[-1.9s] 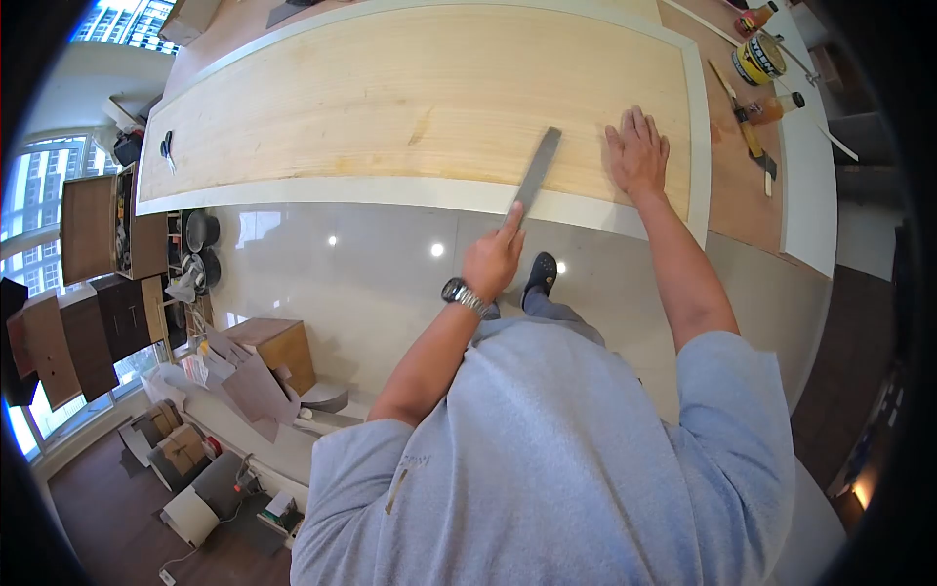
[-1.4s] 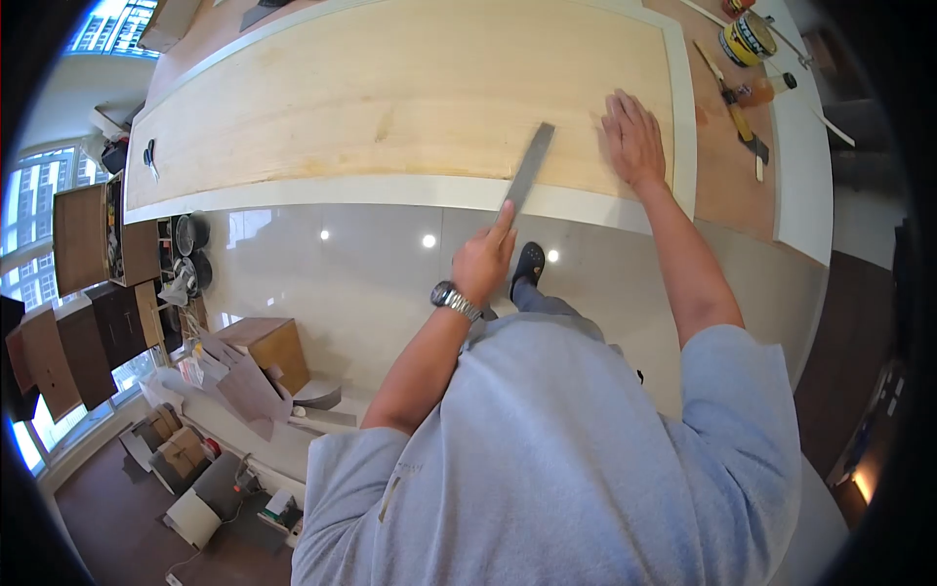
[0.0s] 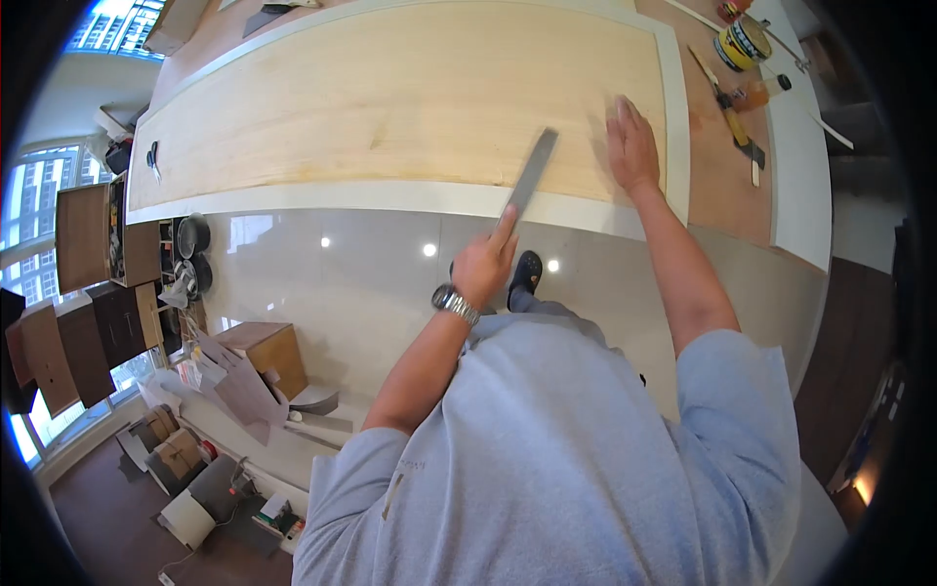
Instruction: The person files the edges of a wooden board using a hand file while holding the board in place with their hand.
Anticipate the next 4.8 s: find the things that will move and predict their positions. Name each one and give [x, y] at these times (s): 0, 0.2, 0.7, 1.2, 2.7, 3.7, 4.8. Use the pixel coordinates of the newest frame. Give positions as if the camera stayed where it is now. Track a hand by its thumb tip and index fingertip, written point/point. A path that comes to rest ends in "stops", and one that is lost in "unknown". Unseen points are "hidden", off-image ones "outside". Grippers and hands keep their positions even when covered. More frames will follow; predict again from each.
flat metal hand file with black and yellow handle: [526, 186] [459, 232] [472, 199] [491, 172] [433, 212] [444, 215] [509, 181]
left hand: [510, 243]/[507, 207] [466, 279]/[458, 249] [473, 255]/[463, 223] [486, 233]/[480, 199] [441, 262]/[426, 231] [454, 266]/[442, 233] [501, 231]/[494, 197]
right hand: [609, 118]/[620, 98] [601, 120]/[616, 98] [598, 122]/[611, 98] stops

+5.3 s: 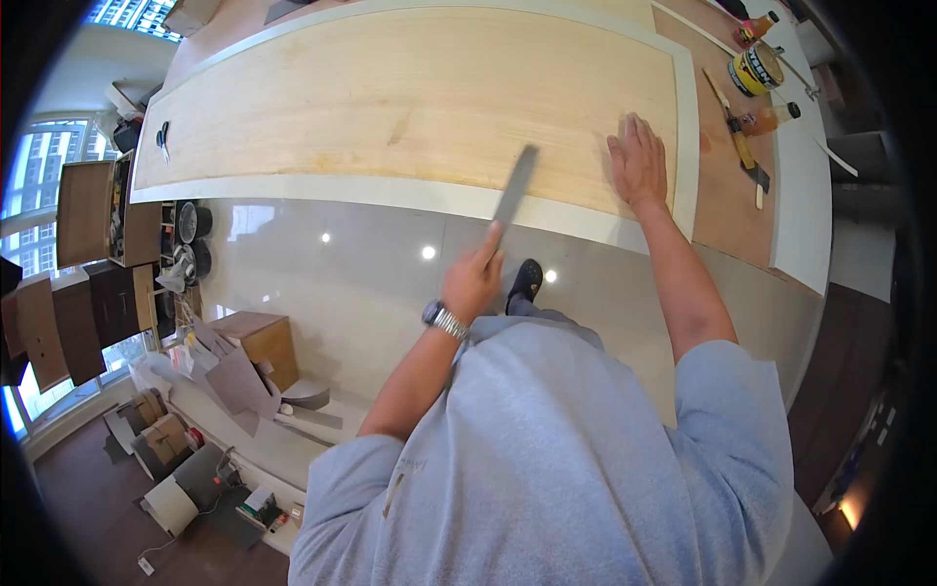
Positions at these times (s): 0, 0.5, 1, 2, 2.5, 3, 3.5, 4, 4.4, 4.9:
flat metal hand file with black and yellow handle: [508, 204] [500, 219] [477, 228] [515, 207] [288, 310] [303, 331] [317, 286] [331, 317] [327, 326] [448, 432]
left hand: [500, 256]/[495, 222] [495, 271]/[489, 239] [479, 279]/[469, 248] [501, 260]/[500, 226] [314, 334]/[288, 321] [324, 356]/[306, 348] [327, 318]/[312, 300] [342, 349]/[327, 332] [350, 352]/[326, 343] [475, 438]/[460, 441]
right hand: [609, 138]/[631, 116] [610, 137]/[633, 116] [608, 138]/[631, 116] [610, 136]/[632, 115] [497, 244]/[514, 191] [368, 259]/[350, 224] [393, 223]/[399, 197] [488, 230]/[492, 208] [376, 206]/[367, 186] [295, 193]/[294, 186]

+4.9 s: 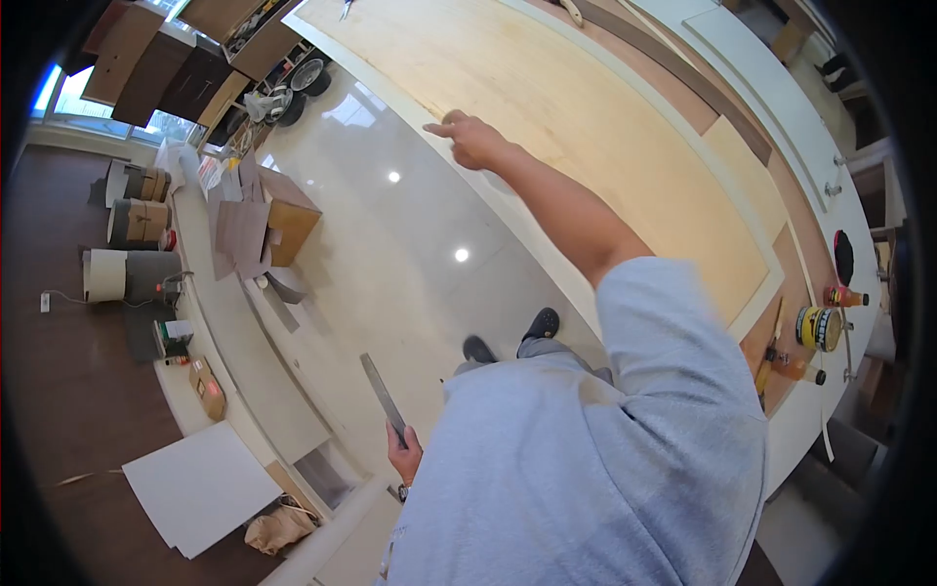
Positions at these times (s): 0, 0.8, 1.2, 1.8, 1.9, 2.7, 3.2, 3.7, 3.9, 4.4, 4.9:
flat metal hand file with black and yellow handle: [389, 406] [368, 440] [412, 431] [457, 324] [448, 299] [421, 275] [415, 266] [416, 280] [446, 292] [564, 363] [579, 458]
left hand: [407, 427]/[391, 420] [378, 455]/[394, 452] [408, 433]/[419, 428] [451, 330]/[460, 328] [442, 306]/[452, 303] [379, 241]/[385, 239] [420, 309]/[428, 278] [412, 306]/[416, 275] [360, 280]/[352, 259] [411, 285]/[408, 284] [513, 230]/[524, 202]
right hand: [439, 141]/[440, 134] [443, 479]/[423, 448] [474, 436]/[463, 424] [485, 357]/[480, 333] [483, 337]/[483, 317] [446, 313]/[447, 287] [444, 301]/[450, 280] [441, 317]/[449, 292] [471, 330]/[479, 308] [553, 382]/[562, 393] [559, 462]/[554, 468]

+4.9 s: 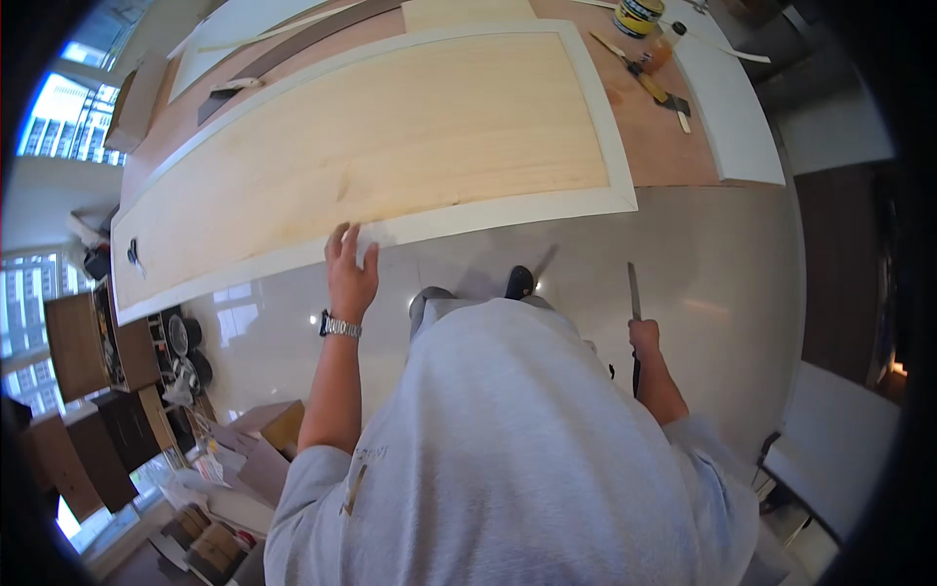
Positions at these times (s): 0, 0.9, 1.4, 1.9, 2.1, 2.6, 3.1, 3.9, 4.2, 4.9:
flat metal hand file with black and yellow handle: [635, 300] [524, 311] [481, 266] [478, 246] [486, 236] [496, 230] [502, 202] [492, 201] [482, 241] [470, 238]
left hand: [374, 248]/[355, 225] [450, 233]/[460, 171] [430, 171]/[422, 132] [410, 162]/[407, 125] [400, 153]/[397, 119] stops
right hand: [628, 321]/[631, 328] [497, 351]/[509, 347] [467, 312]/[494, 296] [455, 287]/[483, 273] [465, 281]/[485, 266] [479, 279]/[493, 259] [490, 253]/[502, 231] [481, 254]/[492, 233] [464, 293]/[476, 275] [461, 286]/[473, 266]

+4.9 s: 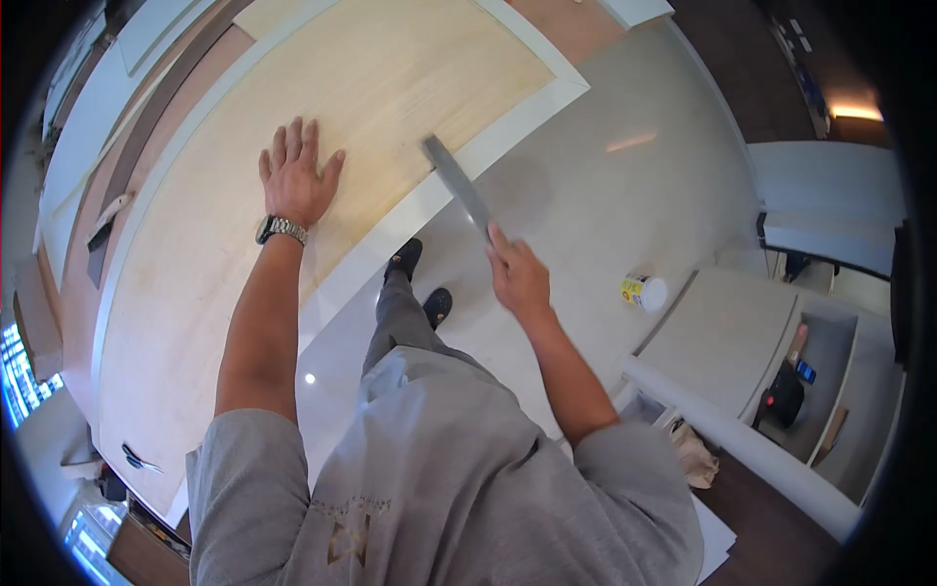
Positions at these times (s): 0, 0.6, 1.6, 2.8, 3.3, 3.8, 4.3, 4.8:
flat metal hand file with black and yellow handle: [467, 195] [445, 174] [475, 178] [508, 178] [477, 200] [457, 193] [448, 198] [445, 160]
right hand: [488, 247]/[487, 220] [472, 228]/[470, 203] [492, 237]/[492, 210] [537, 219]/[540, 191] [512, 249]/[508, 223] [480, 245]/[478, 220] [472, 256]/[470, 231] [467, 216]/[467, 190]

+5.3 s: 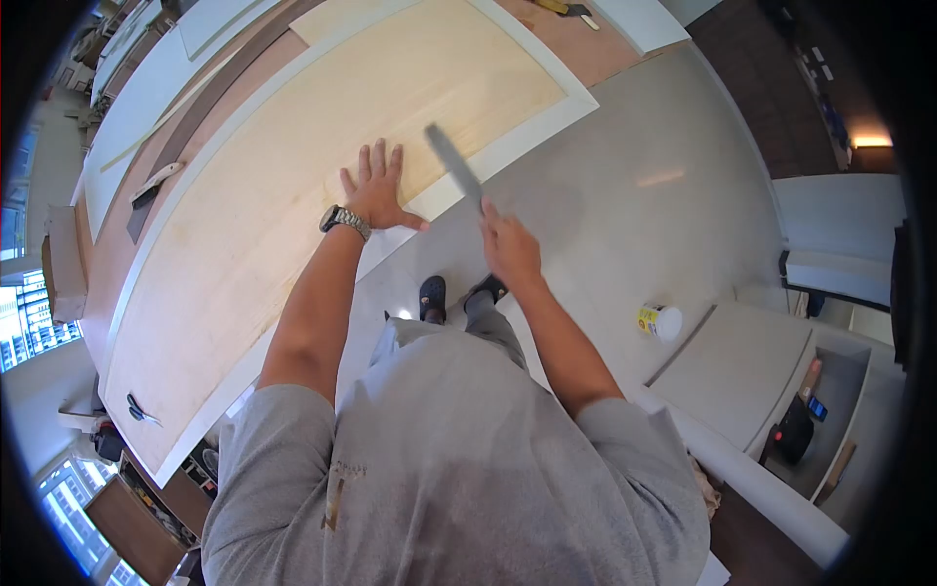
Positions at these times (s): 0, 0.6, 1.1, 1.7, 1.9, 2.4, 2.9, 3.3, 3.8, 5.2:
flat metal hand file with black and yellow handle: [464, 177] [465, 195] [470, 203] [475, 203] [457, 167] [470, 153] [519, 194] [515, 200] [500, 137] [489, 165]
right hand: [481, 222]/[481, 199] [484, 246]/[485, 223] [489, 255]/[489, 232] [491, 249]/[489, 226] [479, 221]/[477, 199] [485, 204]/[484, 183] [525, 246]/[532, 224] [522, 252]/[528, 230] [512, 182]/[515, 163] [505, 216]/[507, 193]

